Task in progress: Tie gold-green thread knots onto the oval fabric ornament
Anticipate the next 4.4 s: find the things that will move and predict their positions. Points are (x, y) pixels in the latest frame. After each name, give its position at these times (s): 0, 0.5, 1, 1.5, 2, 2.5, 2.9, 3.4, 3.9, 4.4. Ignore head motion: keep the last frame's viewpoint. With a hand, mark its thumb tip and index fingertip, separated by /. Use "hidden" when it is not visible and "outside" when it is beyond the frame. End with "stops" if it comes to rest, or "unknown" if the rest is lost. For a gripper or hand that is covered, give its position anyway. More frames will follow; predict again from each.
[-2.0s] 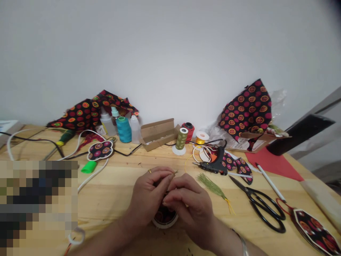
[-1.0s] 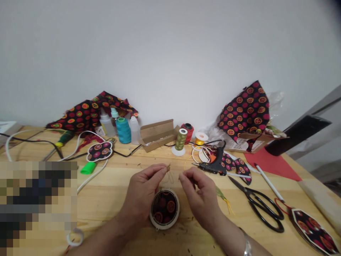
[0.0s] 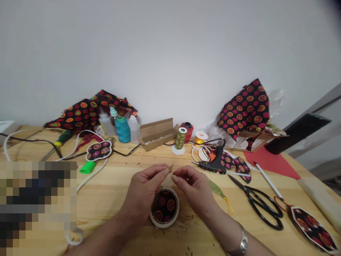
right hand: (174, 178)/(174, 177) (176, 177)/(176, 179) (179, 178)/(175, 179) (175, 180)/(169, 177) (173, 182)/(170, 185) (177, 178)/(177, 182) (177, 185)/(173, 186) (167, 204)/(163, 207) (165, 219)/(155, 228) (161, 226)/(153, 237)

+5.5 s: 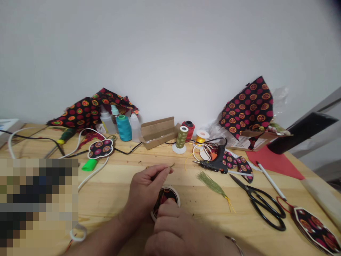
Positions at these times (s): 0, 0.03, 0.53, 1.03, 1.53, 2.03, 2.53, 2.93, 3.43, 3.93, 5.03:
olive-green thread bundle with yellow loop: (171, 167) (171, 167) (171, 169) (170, 166) (172, 168) (174, 170) (175, 173) (179, 174) (169, 174) (171, 176) (172, 175)
left hand: (168, 169)/(171, 170) (168, 170)/(171, 170) (168, 172)/(172, 171) (169, 168)/(171, 170) (172, 171)/(174, 168) (172, 169)/(179, 174) (167, 167)/(172, 164) (177, 176)/(184, 173) (171, 170)/(175, 168) (173, 171)/(173, 170) (169, 168)/(171, 170)
right hand: outside outside outside outside (174, 170)/(175, 164) (177, 169)/(177, 174) (185, 168)/(185, 173) (181, 173)/(180, 176) (174, 177)/(167, 171) (171, 180)/(170, 182) (177, 177)/(173, 177)

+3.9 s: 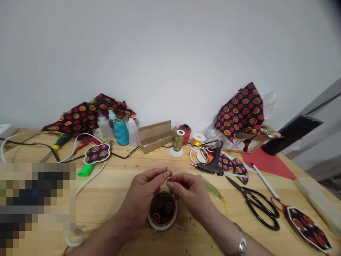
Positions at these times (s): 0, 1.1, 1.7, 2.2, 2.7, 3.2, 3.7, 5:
olive-green thread bundle with yellow loop: (168, 179) (169, 178) (168, 179) (165, 183) (160, 180) (163, 183) (166, 182) (188, 183)
left hand: (170, 174)/(170, 174) (166, 172)/(168, 173) (166, 171)/(169, 173) (167, 171)/(169, 174) (164, 168)/(165, 176) (164, 171)/(165, 178) (163, 168)/(165, 169) (186, 206)/(190, 217)
right hand: (168, 184)/(167, 185) (174, 180)/(170, 180) (175, 181)/(169, 182) (177, 181)/(173, 185) (176, 210)/(172, 217) (172, 221)/(167, 230) (175, 248)/outside (196, 159)/(194, 161)

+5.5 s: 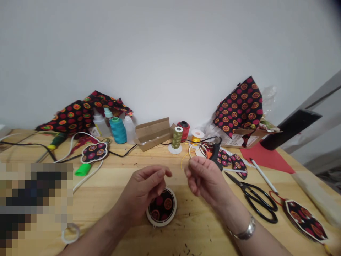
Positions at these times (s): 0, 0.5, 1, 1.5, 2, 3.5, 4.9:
olive-green thread bundle with yellow loop: (190, 178) (168, 186) (162, 199) (162, 196) (164, 197) stops
left hand: (165, 174)/(170, 179) (170, 175)/(168, 185) (164, 167)/(164, 173) (168, 172)/(167, 178) (170, 175)/(174, 174) (174, 176)/(178, 188) (173, 176)/(175, 177)
right hand: (192, 161)/(192, 170) (168, 182)/(169, 191) (158, 254)/outside (175, 179)/(171, 179) (170, 183)/(171, 187) (175, 176)/(173, 177) (175, 175)/(173, 176)

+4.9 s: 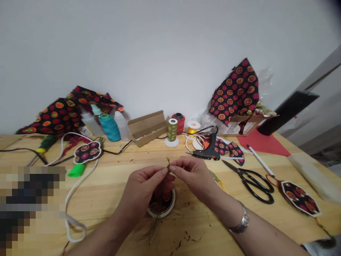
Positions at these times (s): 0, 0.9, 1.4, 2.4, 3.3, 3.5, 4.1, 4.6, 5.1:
left hand: (168, 169)/(171, 170) (167, 168)/(169, 169) (169, 170)/(171, 169) (168, 170)/(170, 168) (159, 162)/(158, 163) (159, 162)/(159, 164) (163, 165)/(164, 161) (162, 165)/(163, 161) (161, 165)/(161, 161)
right hand: (170, 168)/(169, 169) (172, 164)/(167, 169) (170, 169)/(168, 169) (169, 172)/(168, 174) (191, 204)/(187, 208) (217, 149)/(209, 191) (178, 150)/(174, 145) (165, 173)/(161, 173) (166, 172)/(163, 173)

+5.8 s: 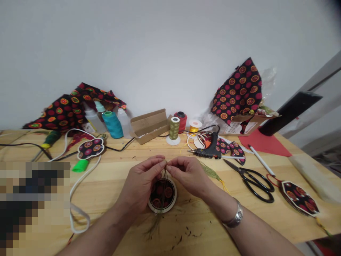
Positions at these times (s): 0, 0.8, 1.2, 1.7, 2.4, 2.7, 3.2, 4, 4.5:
olive-green thread bundle with yellow loop: (164, 188) (164, 187) (164, 188) (164, 187) (162, 161) (158, 162) (166, 165) stops
left hand: (165, 162)/(165, 159) (166, 164)/(165, 159) (166, 163)/(164, 159) (164, 161)/(162, 160) (160, 158)/(159, 159) (158, 156)/(157, 159) (167, 162)/(165, 161) (166, 163)/(170, 163) (166, 163)/(169, 161)
right hand: (167, 169)/(164, 171) (169, 168)/(163, 171) (169, 170)/(163, 174) (169, 170)/(166, 174) (176, 166)/(177, 167) (192, 202)/(185, 213) (178, 158)/(174, 148) (167, 166)/(167, 170) (169, 163)/(171, 167)

